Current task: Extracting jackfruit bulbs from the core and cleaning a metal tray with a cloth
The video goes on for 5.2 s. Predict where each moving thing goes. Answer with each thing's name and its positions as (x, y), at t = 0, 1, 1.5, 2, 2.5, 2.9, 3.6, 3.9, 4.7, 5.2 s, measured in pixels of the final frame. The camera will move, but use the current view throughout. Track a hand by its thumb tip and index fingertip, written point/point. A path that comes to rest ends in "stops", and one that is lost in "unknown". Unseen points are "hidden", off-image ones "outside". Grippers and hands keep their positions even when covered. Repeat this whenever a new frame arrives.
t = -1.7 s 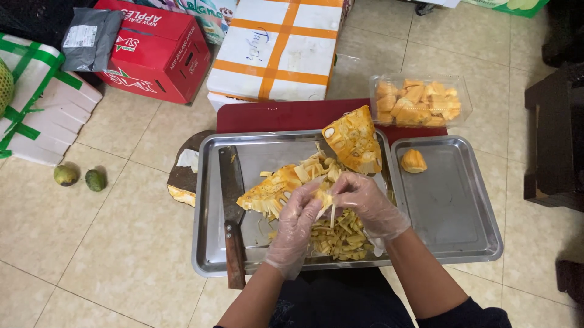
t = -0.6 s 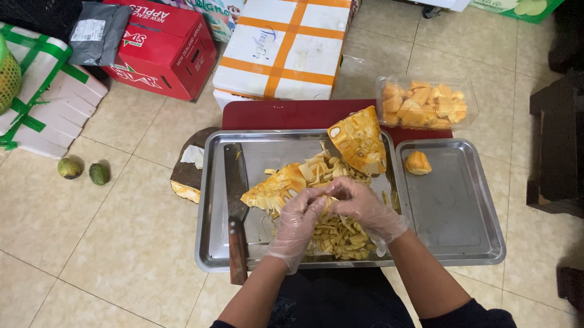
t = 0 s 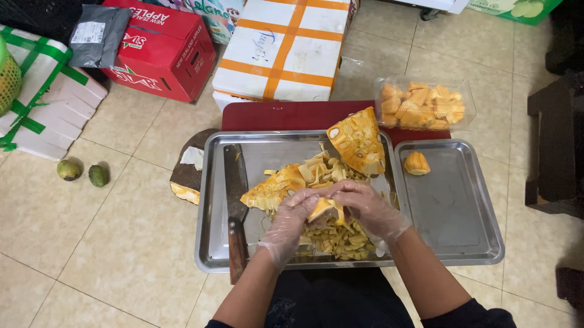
small slim jackfruit bulb: (322, 208) (318, 202) (301, 196) (366, 192) (434, 170) (442, 169) stops
medium jackfruit bulb: hidden hidden hidden hidden (343, 191) (343, 191) (343, 191) (351, 180) (329, 183) (335, 191)
left hand: (320, 195)/(327, 191) (309, 192)/(318, 185) (292, 188)/(293, 186) (334, 187)/(311, 178) (309, 201)/(296, 187) (291, 206)/(282, 191) (308, 207)/(305, 195) (318, 199)/(314, 186) (328, 182)/(325, 170) (349, 204)/(341, 180)
right hand: (334, 197)/(327, 197) (331, 197)/(334, 193) (342, 201)/(330, 187) (355, 195)/(357, 181) (438, 166)/(448, 152) (351, 190)/(351, 188) (347, 196)/(347, 187) (357, 181)/(361, 169) (341, 185)/(341, 176) (337, 193)/(338, 182)

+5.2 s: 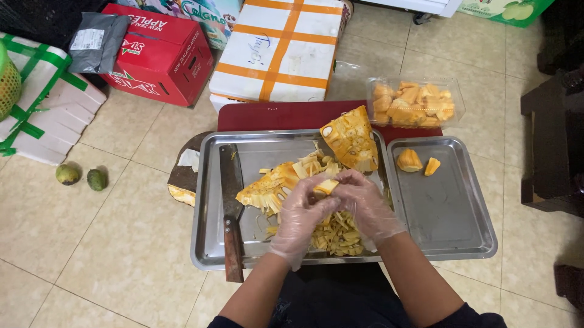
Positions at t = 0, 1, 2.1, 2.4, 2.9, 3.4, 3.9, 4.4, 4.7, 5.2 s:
medium jackfruit bulb: (326, 187) (353, 204) (322, 187) (327, 188) (331, 189) (330, 192) (328, 191) (322, 187) stops
left hand: (340, 199)/(332, 176) (362, 210)/(351, 200) (321, 186)/(319, 167) (319, 186)/(323, 170) (342, 200)/(338, 176) (337, 200)/(335, 182) (340, 192)/(335, 177) (328, 180)/(321, 171) (330, 183)/(321, 173) (328, 184)/(320, 176)
right hand: (329, 189)/(330, 179) (366, 212)/(364, 199) (343, 186)/(345, 180) (340, 183)/(340, 177) (335, 184)/(336, 185) (337, 187)/(344, 193) (338, 183)/(337, 175) (329, 201)/(326, 177) (337, 197)/(327, 183) (334, 200)/(329, 183)

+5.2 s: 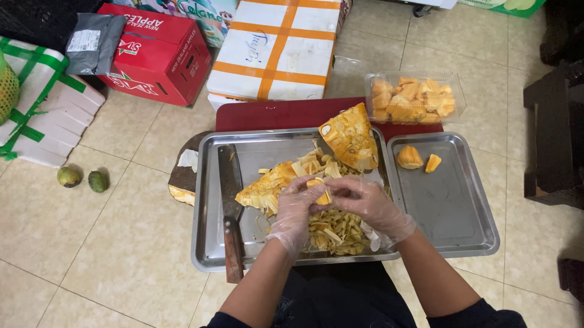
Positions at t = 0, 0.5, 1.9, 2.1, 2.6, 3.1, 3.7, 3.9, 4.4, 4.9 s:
medium jackfruit bulb: (319, 191) (325, 189) (331, 202) (331, 204) (332, 197) (336, 199) (331, 197) (336, 200) (301, 178) (313, 186)
left hand: (325, 184)/(317, 176) (338, 194)/(329, 182) (340, 207)/(342, 187) (336, 206)/(343, 185) (337, 205)/(335, 176) (331, 207)/(333, 181) (328, 203)/(330, 177) (331, 200)/(336, 183) (300, 173)/(301, 161) (316, 184)/(308, 170)
right hand: (331, 201)/(325, 184) (330, 196)/(326, 184) (336, 194)/(339, 198) (337, 193)/(340, 198) (339, 191)/(342, 194) (343, 192)/(342, 191) (340, 193)/(337, 185) (340, 195)/(343, 185) (342, 199)/(348, 189) (344, 188)/(346, 182)

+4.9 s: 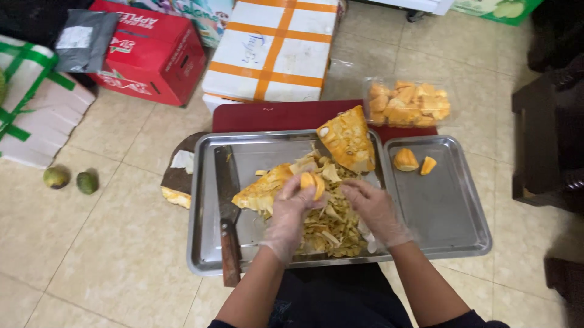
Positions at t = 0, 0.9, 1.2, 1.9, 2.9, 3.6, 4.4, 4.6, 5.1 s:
medium jackfruit bulb: (312, 186) (421, 161) stops
large squarish jackfruit bulb: hidden (314, 194) (314, 194) (314, 194) (322, 184) (298, 189) (272, 197) (272, 195) (281, 193)
left hand: (315, 184)/(307, 170) (336, 244)/(334, 230) (325, 240)/(327, 237) (323, 239)/(322, 217) (318, 209)/(292, 186) (296, 198)/(293, 175) (266, 180)/(267, 177) (266, 176)/(266, 176) (279, 172)/(277, 171)
right hand: (342, 187)/(344, 182) (424, 153)/(427, 140) (371, 161)/(371, 164) (355, 195)/(353, 199) (325, 187)/(321, 165) (307, 192)/(301, 188) (277, 191)/(278, 190) (278, 192)/(280, 187) (290, 195)/(289, 189)

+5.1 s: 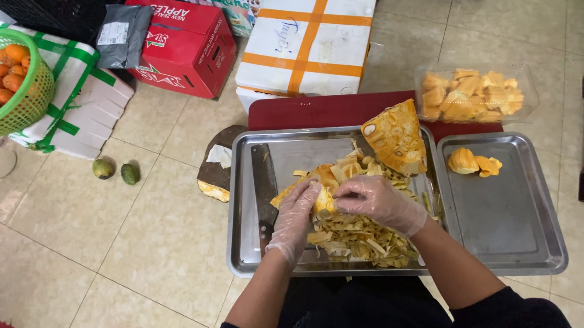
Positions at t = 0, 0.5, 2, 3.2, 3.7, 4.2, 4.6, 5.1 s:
large squarish jackfruit bulb: (323, 201) (333, 202) (330, 194) (340, 198) (345, 195) (338, 196) (330, 190) (339, 194)
left hand: (323, 181)/(319, 176) (332, 187)/(329, 183) (333, 204)/(322, 175) (357, 203)/(345, 178) (357, 216)/(354, 169) (334, 208)/(343, 180) (330, 203)/(330, 171) (348, 216)/(333, 163)
right hand: (334, 204)/(333, 198) (341, 207)/(342, 202) (353, 205)/(345, 192) (356, 202)/(355, 203) (374, 197)/(370, 188) (383, 188)/(382, 180) (385, 216)/(376, 176) (346, 201)/(352, 199)

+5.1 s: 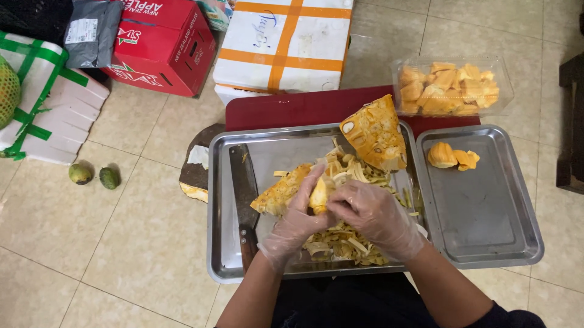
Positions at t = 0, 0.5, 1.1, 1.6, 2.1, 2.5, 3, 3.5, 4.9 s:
large squarish jackfruit bulb: (319, 196) (322, 196) (324, 196) (318, 194) (322, 197) (323, 197) (317, 193) (320, 195) (332, 203)
left hand: (329, 218)/(313, 164) (338, 216)/(322, 167) (332, 209)/(317, 167) (339, 211)/(313, 163) (337, 209)/(317, 170) (339, 213)/(317, 170) (333, 215)/(305, 165) (336, 216)/(309, 164) (332, 226)/(340, 181)
right hand: (326, 203)/(332, 201) (332, 196)/(333, 203) (332, 194)/(337, 202) (364, 183)/(362, 184) (332, 196)/(333, 200) (334, 192)/(336, 201) (359, 185)/(359, 190) (334, 202)/(334, 202) (347, 201)/(348, 201)

